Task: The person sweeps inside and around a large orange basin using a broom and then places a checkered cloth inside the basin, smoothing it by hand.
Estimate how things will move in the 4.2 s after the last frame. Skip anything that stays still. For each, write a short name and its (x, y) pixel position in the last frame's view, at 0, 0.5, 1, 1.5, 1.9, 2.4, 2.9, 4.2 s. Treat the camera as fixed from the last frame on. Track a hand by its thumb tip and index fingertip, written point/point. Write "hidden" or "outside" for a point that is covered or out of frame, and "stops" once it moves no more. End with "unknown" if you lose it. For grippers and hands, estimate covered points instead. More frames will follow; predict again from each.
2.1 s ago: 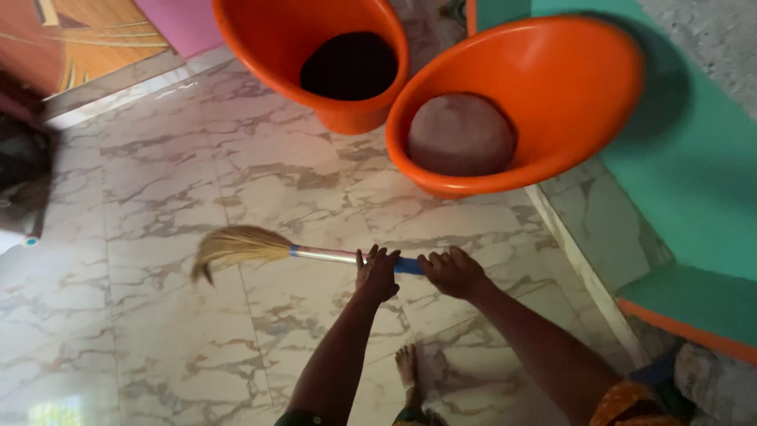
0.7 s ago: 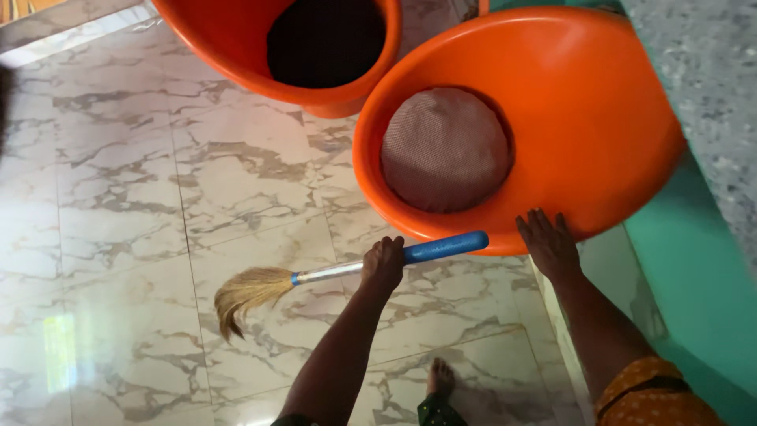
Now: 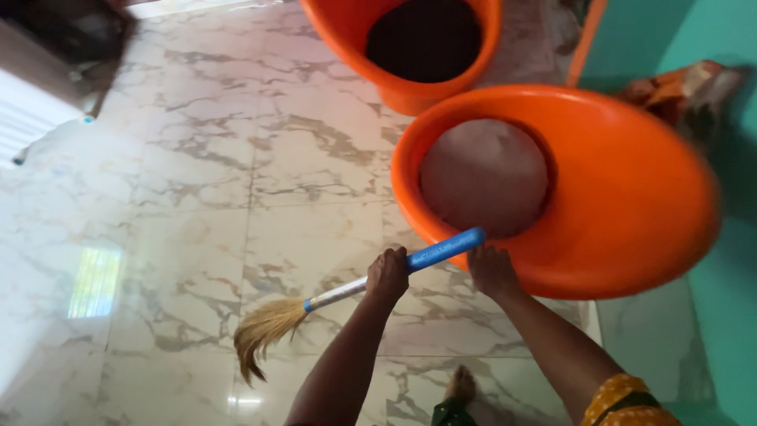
grass broom with blue handle: (338, 293) (244, 335) (177, 403) (172, 412) outside (109, 425) (136, 309) (162, 237)
orange basin-shaped tub chair: (544, 189) (444, 195) (293, 212) (252, 217) (199, 237) (186, 267) (186, 267) (179, 266)
left hand: (400, 268)/(402, 258) (296, 293)/(298, 288) (224, 338)/(224, 330) (204, 343)/(204, 334) (192, 359)/(191, 351) (220, 325)/(219, 316) (172, 297)/(145, 279) (142, 357)/(125, 342)
right hand: (480, 268)/(478, 250) (352, 242)/(355, 233) (233, 331)/(223, 300) (294, 309)/(269, 279) (160, 324)/(169, 315) (223, 324)/(179, 310) (265, 267)/(258, 252) (249, 251)/(258, 240)

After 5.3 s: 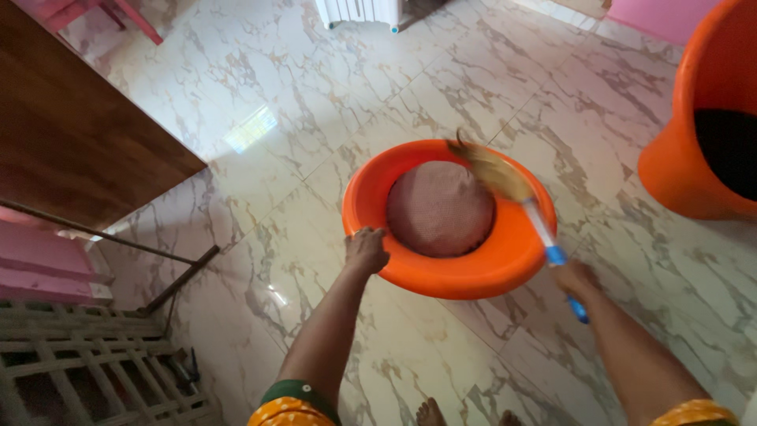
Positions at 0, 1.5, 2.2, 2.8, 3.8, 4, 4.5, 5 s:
grass broom with blue handle: (536, 217) (597, 205) (613, 192) (443, 208) (484, 264) (488, 247) (417, 148) (393, 127)
orange basin-shaped tub chair: (450, 218) (448, 230) (444, 236) (463, 248) (431, 242) (427, 242) (344, 233) (300, 176)
left hand: (384, 254)/(384, 234) (454, 283)/(455, 270) (449, 297)/(443, 276) (506, 250)/(486, 239) (403, 327)/(411, 304) (401, 324)/(405, 304) (367, 288)/(359, 251) (321, 156)/(299, 139)
right hand: (547, 261)/(559, 272) (659, 267)/(677, 254) (645, 275)/(669, 272) (546, 319)/(553, 293) (492, 316)/(508, 314) (487, 299)/(503, 298) (419, 202)/(434, 199) (389, 167)/(393, 171)

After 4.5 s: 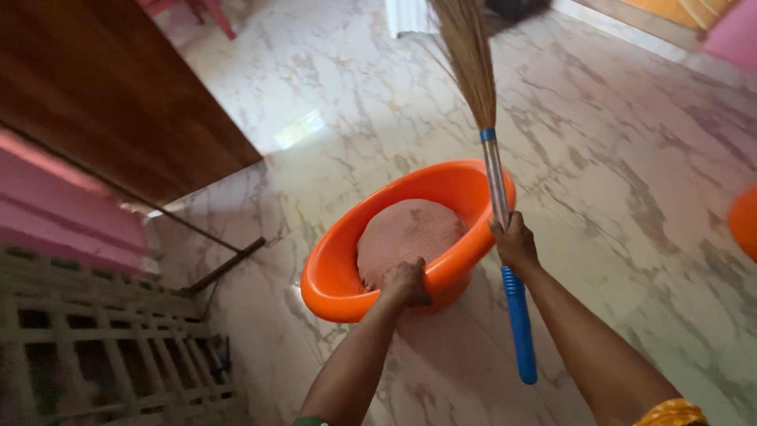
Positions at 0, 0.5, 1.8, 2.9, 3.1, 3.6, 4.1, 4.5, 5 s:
grass broom with blue handle: (492, 163) (468, 140) (398, 169) (387, 167) (439, 199) (387, 162) (390, 178) (425, 194) (416, 202)
orange basin-shaped tub chair: (408, 243) (372, 183) (358, 170) (337, 173) (340, 171) (351, 162) (352, 163) (346, 156) (342, 153)
left hand: (428, 301)/(421, 262) (396, 165)/(375, 146) (353, 111)/(322, 119) (313, 141)/(289, 140) (314, 143)/(288, 141) (333, 123)/(306, 124) (339, 95)/(310, 110) (365, 130)/(310, 110) (341, 98)/(294, 101)
right hand: (490, 219)/(505, 217) (459, 180)/(463, 184) (417, 196)/(416, 190) (404, 194)/(406, 191) (439, 216)/(445, 222) (401, 191)/(403, 183) (408, 216)/(414, 205) (420, 213)/(428, 217) (426, 230)/(435, 223)

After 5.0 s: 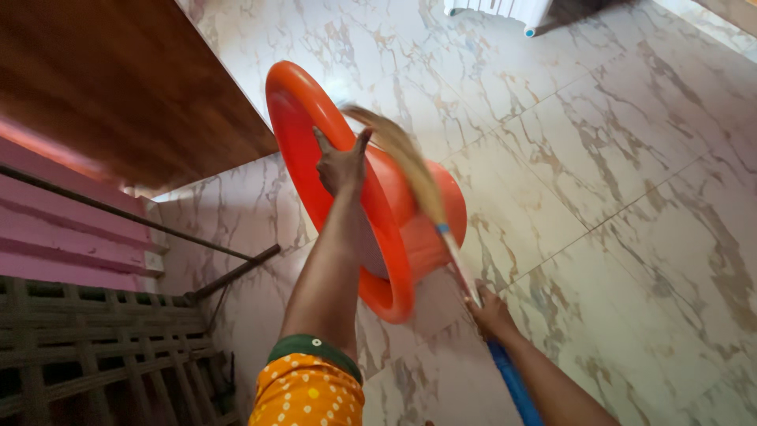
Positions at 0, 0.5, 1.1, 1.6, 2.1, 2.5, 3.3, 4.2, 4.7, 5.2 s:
grass broom with blue handle: (454, 253) (443, 265) (403, 262) (403, 282) (440, 274) (474, 269) (470, 285) (479, 271) (507, 235) (476, 207)
orange basin-shaped tub chair: (369, 199) (370, 196) (344, 188) (323, 189) (328, 198) (345, 200) (343, 197) (381, 215) (429, 223) (404, 214)
left hand: (372, 134)/(312, 130) (395, 174)/(345, 171) (349, 143)/(294, 147) (315, 128)/(266, 143) (304, 139)/(257, 154) (300, 172)/(263, 161) (299, 183)/(265, 155) (339, 233)/(325, 197) (416, 261)/(419, 207) (427, 243)/(416, 190)
right hand: (465, 293)/(475, 282) (463, 316)/(471, 294) (427, 313)/(432, 291) (418, 338)/(420, 323) (437, 310)/(434, 313) (469, 296)/(473, 299) (472, 319)/(475, 320) (483, 294)/(492, 297) (497, 262)/(502, 268) (488, 253)/(496, 229)

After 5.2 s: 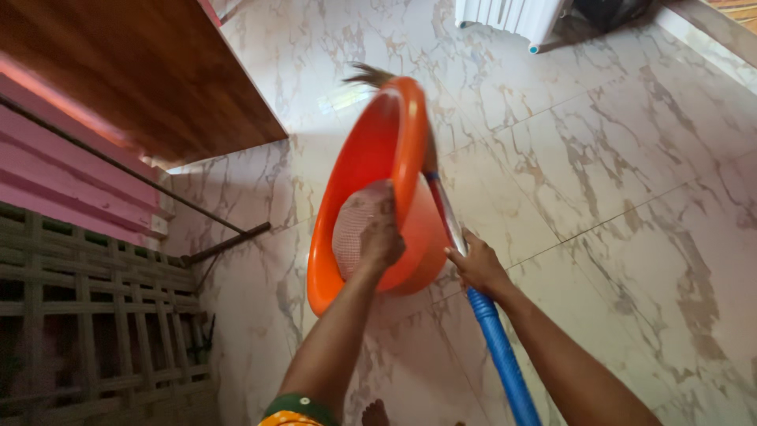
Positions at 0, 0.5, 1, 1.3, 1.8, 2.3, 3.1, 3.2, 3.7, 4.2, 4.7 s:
grass broom with blue handle: (444, 207) (385, 235) (449, 241) (420, 237) (438, 252) (461, 251) (463, 296) (478, 305) (471, 272) (479, 372) outside
orange basin-shaped tub chair: (376, 207) (359, 236) (337, 250) (360, 242) (348, 261) (340, 264) (326, 282) (328, 291) (330, 340) (358, 355) (349, 401)
left hand: (395, 237)/(389, 186) (340, 177)/(283, 160) (282, 228)/(242, 200) (303, 228)/(289, 188) (331, 236)/(291, 200) (299, 224)/(309, 203) (267, 266)/(283, 243) (269, 277)/(283, 252) (322, 381)/(343, 344) outside outside
right hand: (448, 251)/(462, 230) (404, 281)/(411, 250) (441, 260)/(450, 258) (428, 274)/(433, 258) (445, 287)/(455, 287) (459, 286)/(465, 288) (461, 320)/(473, 323) (470, 325)/(484, 336) (462, 311)/(464, 310) (471, 412)/(474, 413) outside

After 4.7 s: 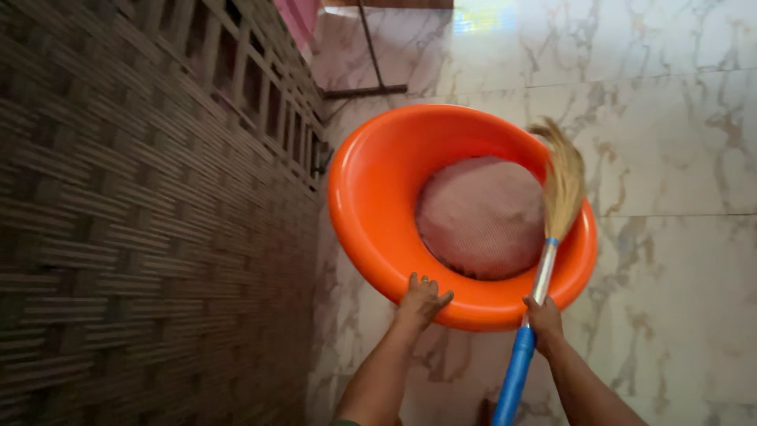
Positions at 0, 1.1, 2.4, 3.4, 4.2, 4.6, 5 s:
grass broom with blue handle: (545, 267) (556, 210) (549, 188) stops
orange basin-shaped tub chair: (459, 218) (397, 244) (408, 254) stops
checkered cloth: (483, 218) (483, 218) (483, 218) (433, 177) (453, 192) (493, 168) (519, 175)
left hand: (436, 298)/(449, 291) (392, 298)/(399, 276) (386, 250)/(384, 250) (378, 239)/(376, 242) (432, 254)/(427, 252) (476, 184)/(472, 183) (507, 152)/(507, 122)
right hand: (525, 293)/(528, 295) (548, 231)/(543, 236) (500, 209)/(504, 196) (405, 266)/(401, 258) (420, 259)/(420, 261) (487, 213)/(490, 198) (557, 154)/(557, 147)

